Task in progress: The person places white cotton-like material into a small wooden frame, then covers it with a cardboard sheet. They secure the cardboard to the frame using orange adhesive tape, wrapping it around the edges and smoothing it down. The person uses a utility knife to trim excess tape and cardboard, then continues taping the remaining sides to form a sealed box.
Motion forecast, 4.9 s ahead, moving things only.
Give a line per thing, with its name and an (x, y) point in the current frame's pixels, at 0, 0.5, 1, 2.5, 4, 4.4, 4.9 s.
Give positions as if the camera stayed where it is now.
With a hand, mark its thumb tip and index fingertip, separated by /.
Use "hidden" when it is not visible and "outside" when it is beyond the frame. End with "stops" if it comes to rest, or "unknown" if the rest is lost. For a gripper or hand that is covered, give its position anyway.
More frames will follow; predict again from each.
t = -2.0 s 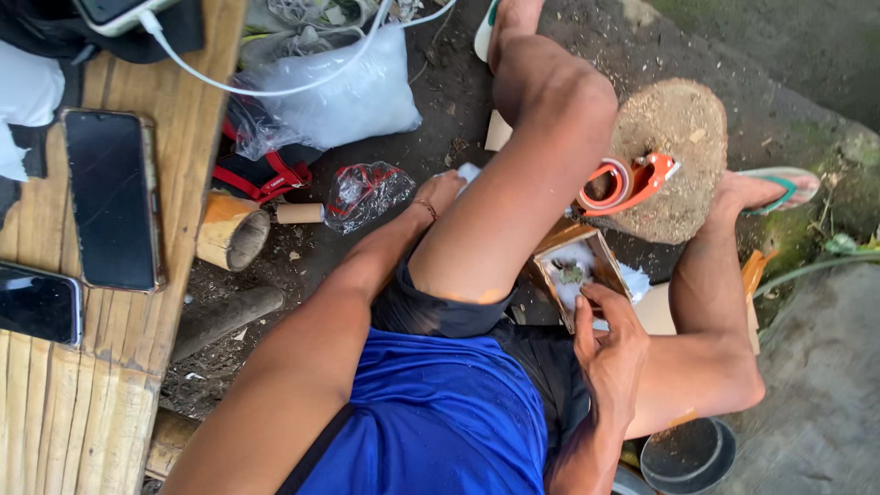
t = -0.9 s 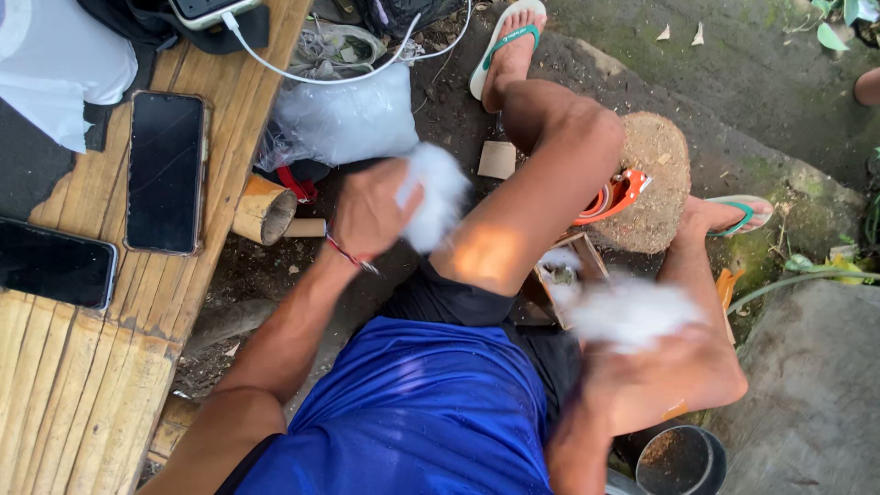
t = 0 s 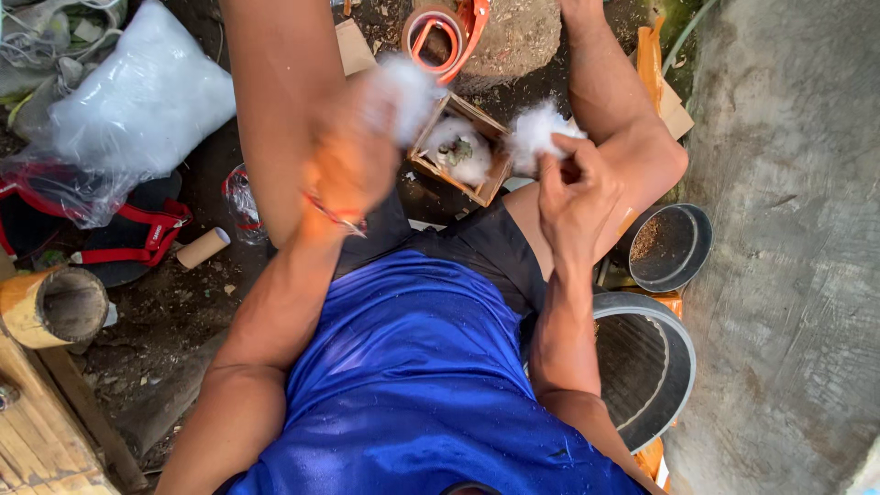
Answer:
white cotton tuft: (540, 135) (458, 146) (459, 161) stops
white cotton tuft: (406, 96) (390, 76) (440, 129) (398, 97) (458, 136) stops
left hand: (418, 106)/(428, 97) (390, 93)/(368, 50) (416, 123)/(411, 104) (397, 92)/(387, 82) (446, 172)/(443, 126) (384, 135)/(372, 117) (319, 158)/(282, 106)
right hand: (537, 159)/(542, 146) (476, 154)/(464, 123) (506, 165)/(487, 145) (499, 158)/(496, 142) (493, 177)/(484, 160) (503, 171)/(495, 156) (505, 140)/(501, 127)

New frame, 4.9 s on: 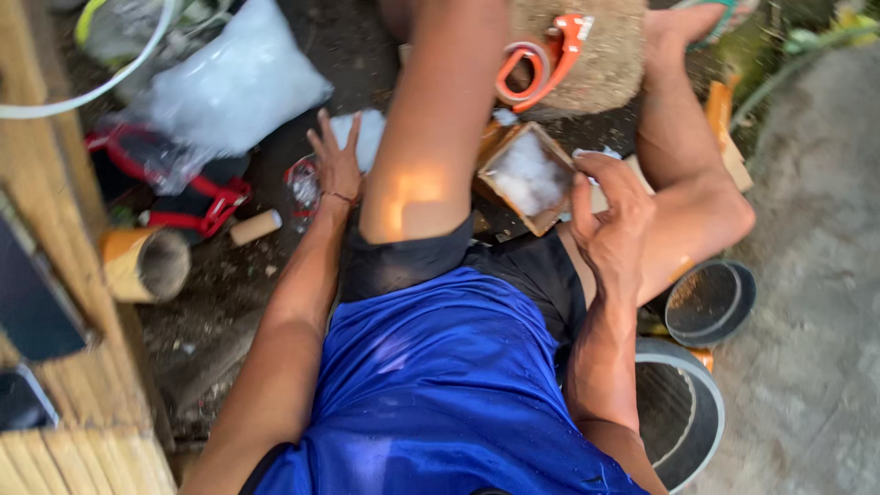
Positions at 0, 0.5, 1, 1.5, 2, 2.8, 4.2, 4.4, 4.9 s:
small box wrapped in orange tape: (527, 176) (527, 176) (527, 176) (527, 176) (527, 176) (527, 174) outside outside outside
orange tape dispenser: (543, 65) (543, 65) (543, 65) (543, 65) (543, 65) (532, 61) (453, 185) (453, 176) (453, 176)
printed cardboard sheet: hidden hidden hidden hidden hidden hidden (727, 224) (727, 224) (654, 230)
large white cotton clump: (357, 138) (278, 60) (458, 208) (419, 224) (418, 128) stops
left hand: (383, 161)/(360, 108) (286, 109)/(240, 82) (459, 231)/(470, 193) (451, 242)/(454, 198) (346, 178)/(309, 127) (545, 110)/(519, 76) (477, 177)/(475, 164) (515, 19)/(516, 0) outside
right hand: (584, 175)/(583, 162) (575, 174)/(591, 146) (496, 222)/(495, 205) (504, 244)/(504, 236) (540, 210)/(546, 210) (518, 222)/(538, 168) (670, 59)/outside (667, 133)/(782, 92) (675, 204)/(694, 211)

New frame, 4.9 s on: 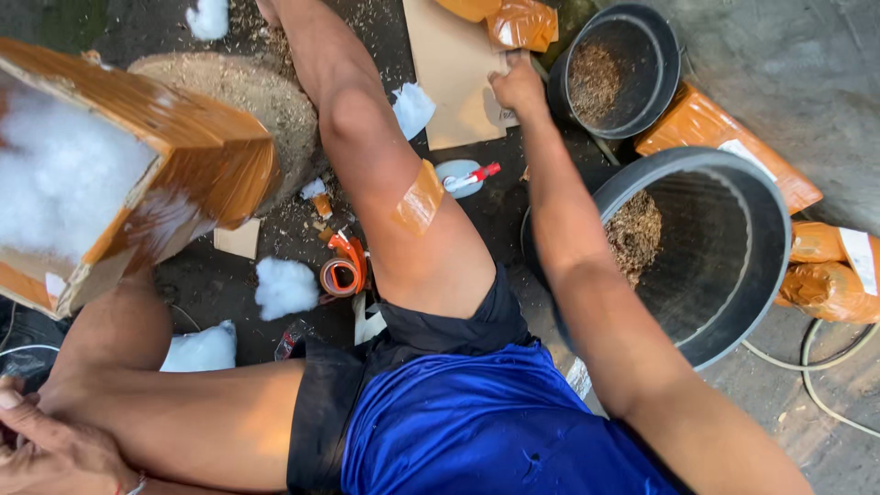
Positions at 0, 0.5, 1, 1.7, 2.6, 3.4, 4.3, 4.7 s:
small box wrapped in orange tape: (117, 172) (117, 172) (117, 172) (117, 172) (163, 207) (82, 321) stops
printed cardboard sheet: (506, 89) (506, 57) (618, 3) outside outside outside outside outside
left hand: (36, 411)/(52, 393) (50, 370)/(50, 371) (67, 314)/(66, 299) (83, 246)/(18, 177) (125, 234)/outside (267, 314)/(189, 294) (95, 245)/(19, 201) (118, 235)/(46, 197)
right hand: (486, 60)/(509, 36) (506, 77)/(513, 78) outside (99, 10)/outside outside (233, 273)/(170, 166) (165, 56)/outside (235, 139)/(202, 58)

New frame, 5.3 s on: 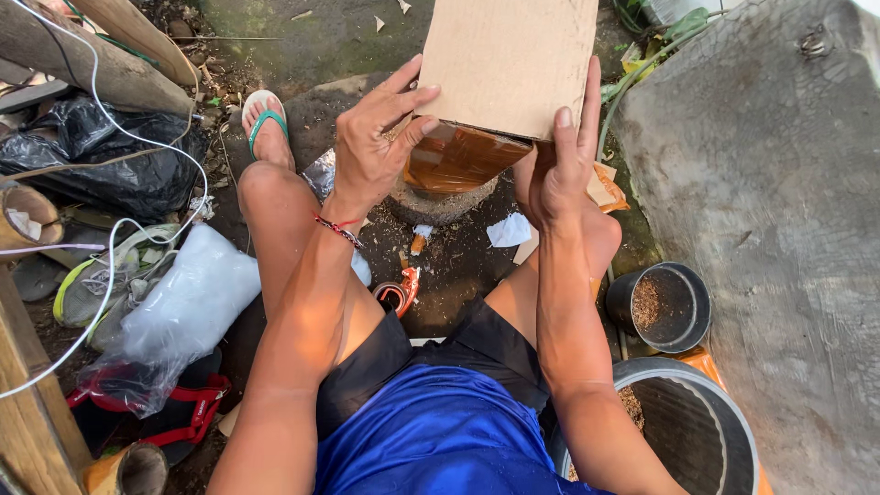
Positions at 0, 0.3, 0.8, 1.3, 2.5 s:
printed cardboard sheet: (509, 58) (513, 60) (506, 67) (528, 70) (517, 73)
left hand: (436, 121)/(431, 86) (435, 121)/(428, 82) (436, 118)/(426, 81) (452, 130)/(448, 92) (447, 121)/(436, 91)
right hand: (564, 127)/(586, 74) (547, 118)/(585, 70) (546, 113)/(583, 64) (565, 143)/(611, 86) (561, 116)/(567, 88)

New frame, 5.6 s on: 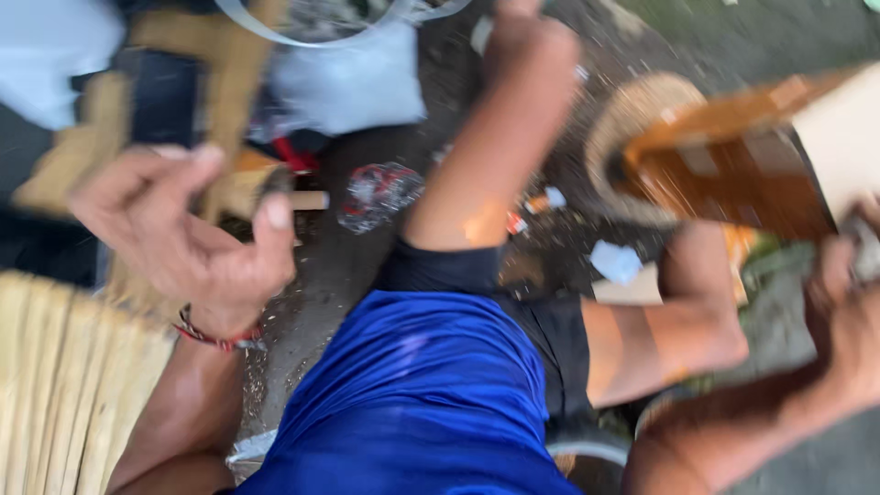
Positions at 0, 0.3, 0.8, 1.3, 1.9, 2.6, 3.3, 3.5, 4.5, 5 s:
orange tape dispenser: (516, 223) (516, 223) (516, 223) (517, 211) (762, 193) (738, 205) (722, 199) (718, 202) (716, 202) (725, 201)
printed cardboard sheet: hidden (859, 179) outside outside outside outside outside outside outside outside
utility knife: (275, 186) (399, 218) (476, 238) stops
left hand: (302, 182)/(226, 137) (535, 231)/(523, 219) (510, 255)/(501, 246) (522, 204)/(513, 199) (692, 219)/(671, 186) (686, 218)/(691, 183) (678, 213)/(663, 207) (680, 214)/(664, 206) (678, 213)/(660, 206) (692, 210)/(677, 203)

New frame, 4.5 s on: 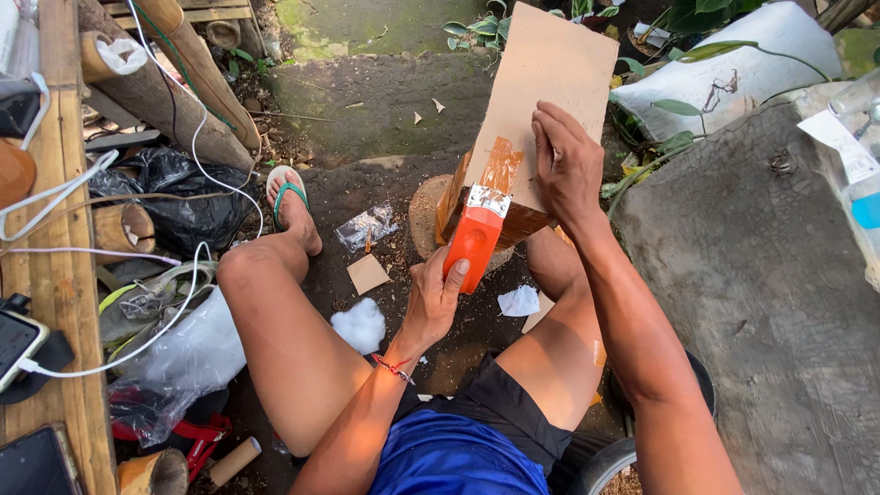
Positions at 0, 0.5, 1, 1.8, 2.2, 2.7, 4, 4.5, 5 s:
small box wrapped in orange tape: (512, 217) (512, 217) (512, 217) (512, 217) (512, 217) (512, 217) (512, 217) (488, 213) (489, 216)
orange tape dispenser: (476, 239) (475, 238) (446, 270) (414, 314) (414, 295) (407, 270) (379, 197) (451, 116) (456, 138)
printed cardboard sheet: (545, 107) (549, 109) (537, 142) (540, 142) (536, 149) (536, 149) (536, 149) (536, 149) (533, 158)
left hand: (462, 260)/(464, 259) (463, 255)/(466, 252) (436, 282)/(433, 286) (414, 308)/(398, 325) (411, 294)/(403, 309) (399, 279)/(409, 284) (426, 249)/(391, 221) (496, 198)/(438, 120) (499, 194)/(439, 125)
right hand: (531, 129)/(531, 119) (505, 223)/(495, 142) (494, 219)/(494, 141) (484, 190)/(495, 132) (500, 168)/(510, 127) (542, 254)/(541, 227) (497, 297)/(508, 307) (511, 224)/(536, 155) (512, 214)/(512, 184)

